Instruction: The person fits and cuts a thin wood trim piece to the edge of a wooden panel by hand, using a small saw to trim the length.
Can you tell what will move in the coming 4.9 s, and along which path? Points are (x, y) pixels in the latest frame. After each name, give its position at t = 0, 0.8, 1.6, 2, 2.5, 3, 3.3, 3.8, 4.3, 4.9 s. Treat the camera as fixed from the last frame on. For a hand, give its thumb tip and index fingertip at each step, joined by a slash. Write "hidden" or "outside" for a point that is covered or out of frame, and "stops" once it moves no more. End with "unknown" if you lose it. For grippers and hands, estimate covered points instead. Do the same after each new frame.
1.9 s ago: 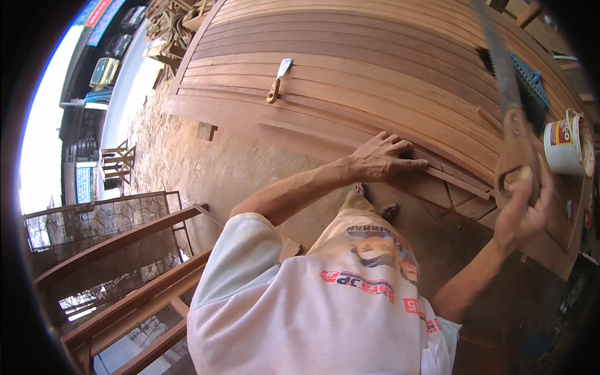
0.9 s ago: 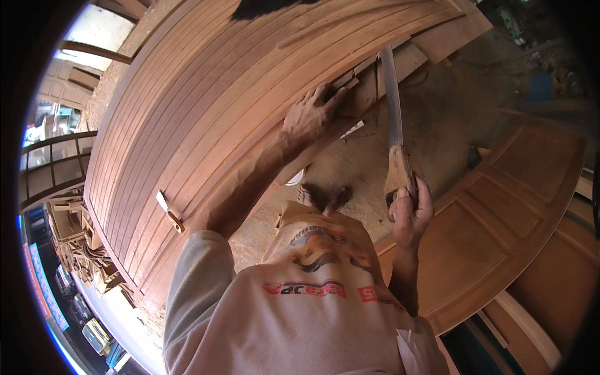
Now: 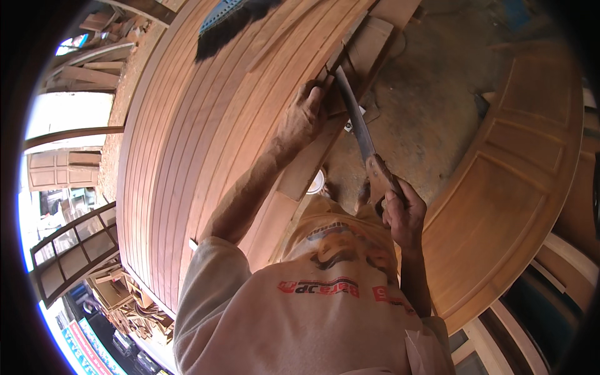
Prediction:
hand saw with wooden handle: (367, 150) (360, 155) (357, 147) (353, 148) (354, 144) (349, 136) (346, 129) (343, 115) (345, 123) (341, 110)
left hand: (320, 106)/(330, 81) (317, 105)/(327, 79) (321, 98)/(326, 82) (321, 97)/(318, 78) (327, 100)/(323, 79) (325, 101)/(319, 79) stops
right hand: (390, 193)/(383, 183) (377, 197)/(372, 182) (364, 195)/(370, 178) (360, 198)/(368, 178) (367, 189)/(371, 167) (358, 180)/(365, 163) (356, 169)/(360, 152) (355, 157)/(359, 147) (355, 156)/(357, 145) (349, 145)/(353, 142)

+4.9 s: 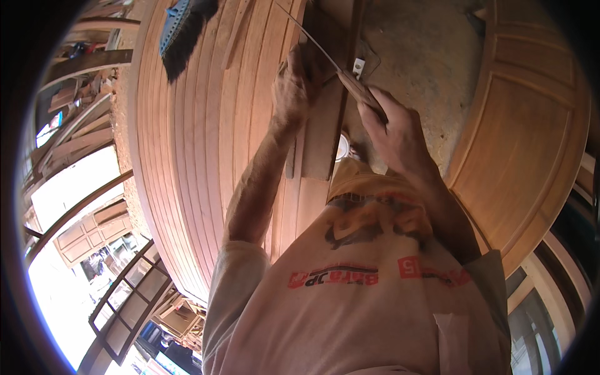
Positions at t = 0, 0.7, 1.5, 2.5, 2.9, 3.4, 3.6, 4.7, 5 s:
hand saw with wooden handle: (338, 69) (331, 57) (324, 65) (341, 106) (343, 114) (318, 72) (333, 105) (321, 79) (312, 68)
right hand: (362, 105)/(366, 100) (352, 85)/(354, 76) (355, 87)/(358, 81) (379, 136)/(379, 123) (383, 144)/(384, 129) (356, 93)/(360, 88) (364, 103)/(367, 98) (362, 103)/(362, 90) (360, 98)/(360, 84)

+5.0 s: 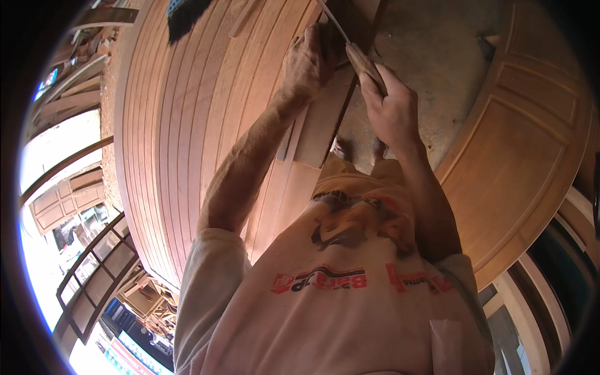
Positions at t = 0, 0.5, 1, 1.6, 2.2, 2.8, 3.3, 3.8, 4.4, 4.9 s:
hand saw with wooden handle: (349, 44) (353, 52) (370, 88) (360, 62) (444, 93) (367, 32) (276, 22) (266, 64) stops
thin wood trim strip: (299, 125) (300, 124) (299, 126) (299, 126) (294, 139) (284, 177) (275, 273) (293, 324) (291, 339) (284, 343)
left hand: (334, 43)/(326, 29) (334, 49)/(325, 29) (332, 47)/(323, 28) (332, 44)/(325, 27) (330, 49)/(314, 23) (284, 199)/(275, 194) (282, 275)/(272, 273) (300, 325)/(292, 324) (290, 346)/(290, 340) (282, 344)/(283, 341)
right hand: (370, 92)/(371, 78) (367, 92)/(370, 82) (388, 129)/(388, 118) (379, 101)/(379, 87) (450, 142)/(453, 121) (400, 63)/(392, 40) (311, 45)/(294, 22) (327, 313)/(309, 303) (321, 308)/(317, 303) (237, 312)/(229, 307)

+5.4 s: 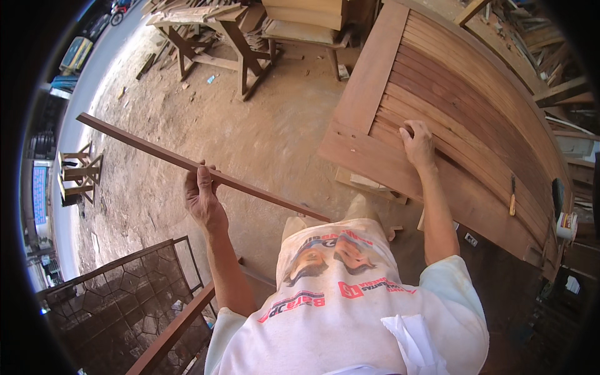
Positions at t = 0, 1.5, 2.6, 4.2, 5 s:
thin wood trim strip: (202, 171) (280, 7) (400, 36) (396, 58) (389, 70)
left hand: (200, 170)/(202, 162) (282, 22)/(285, 22) (371, 35)/(372, 38) (398, 69)/(408, 62) (375, 85)/(387, 89)
right hand: (402, 130)/(406, 123) (394, 157)/(396, 156) (384, 143)/(388, 144) (371, 125)/(382, 124) (372, 157)/(377, 160)

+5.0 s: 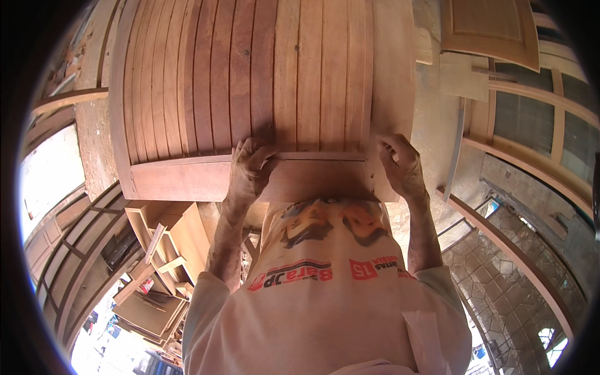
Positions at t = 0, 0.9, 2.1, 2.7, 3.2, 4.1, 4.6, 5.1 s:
thin wood trim strip: (246, 157) (258, 159) (255, 160) (257, 159) (233, 157) (212, 141) (203, 148) (214, 145)
left hand: (276, 162)/(276, 149) (277, 161)/(268, 153) (286, 160)/(267, 153) (284, 161)/(266, 154) (284, 152)/(268, 150) (156, 122)/(144, 123) (159, 120)/(157, 123) (163, 118)/(161, 119)
right hand: (381, 146)/(380, 136) (365, 167)/(369, 160) (362, 158)/(376, 160) (294, 152)/(307, 149) (290, 144)/(308, 145) (326, 129)/(340, 126) (270, 124)/(273, 111) (247, 124)/(247, 108)

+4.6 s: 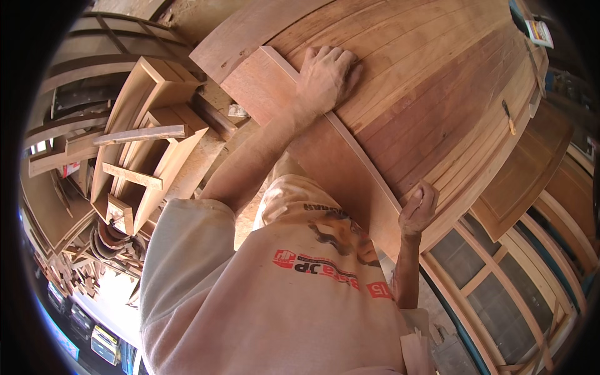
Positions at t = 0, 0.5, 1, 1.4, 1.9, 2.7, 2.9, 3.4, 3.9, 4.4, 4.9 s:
thin wood trim strip: (337, 127) (349, 137) (366, 162) (357, 152) (348, 156) (377, 185) stops
left hand: (359, 69)/(351, 64) (362, 72)/(358, 67) (383, 146)/(386, 124) (377, 133)/(372, 107) (364, 132)/(355, 104) (442, 262)/(437, 252) (448, 252)/(442, 243) (480, 207)/(479, 197) (510, 175)/(508, 167) (524, 148)/(522, 141) (534, 122)/(531, 117)
right hand: (417, 190)/(420, 181) (397, 164)/(406, 156) (392, 253)/(400, 248) (393, 271)/(394, 268) (392, 252)/(393, 248) (422, 237)/(418, 238) (431, 226)/(427, 227) (452, 226)/(450, 230) (468, 191)/(464, 194) (507, 153)/(504, 153) (504, 156)/(502, 159)

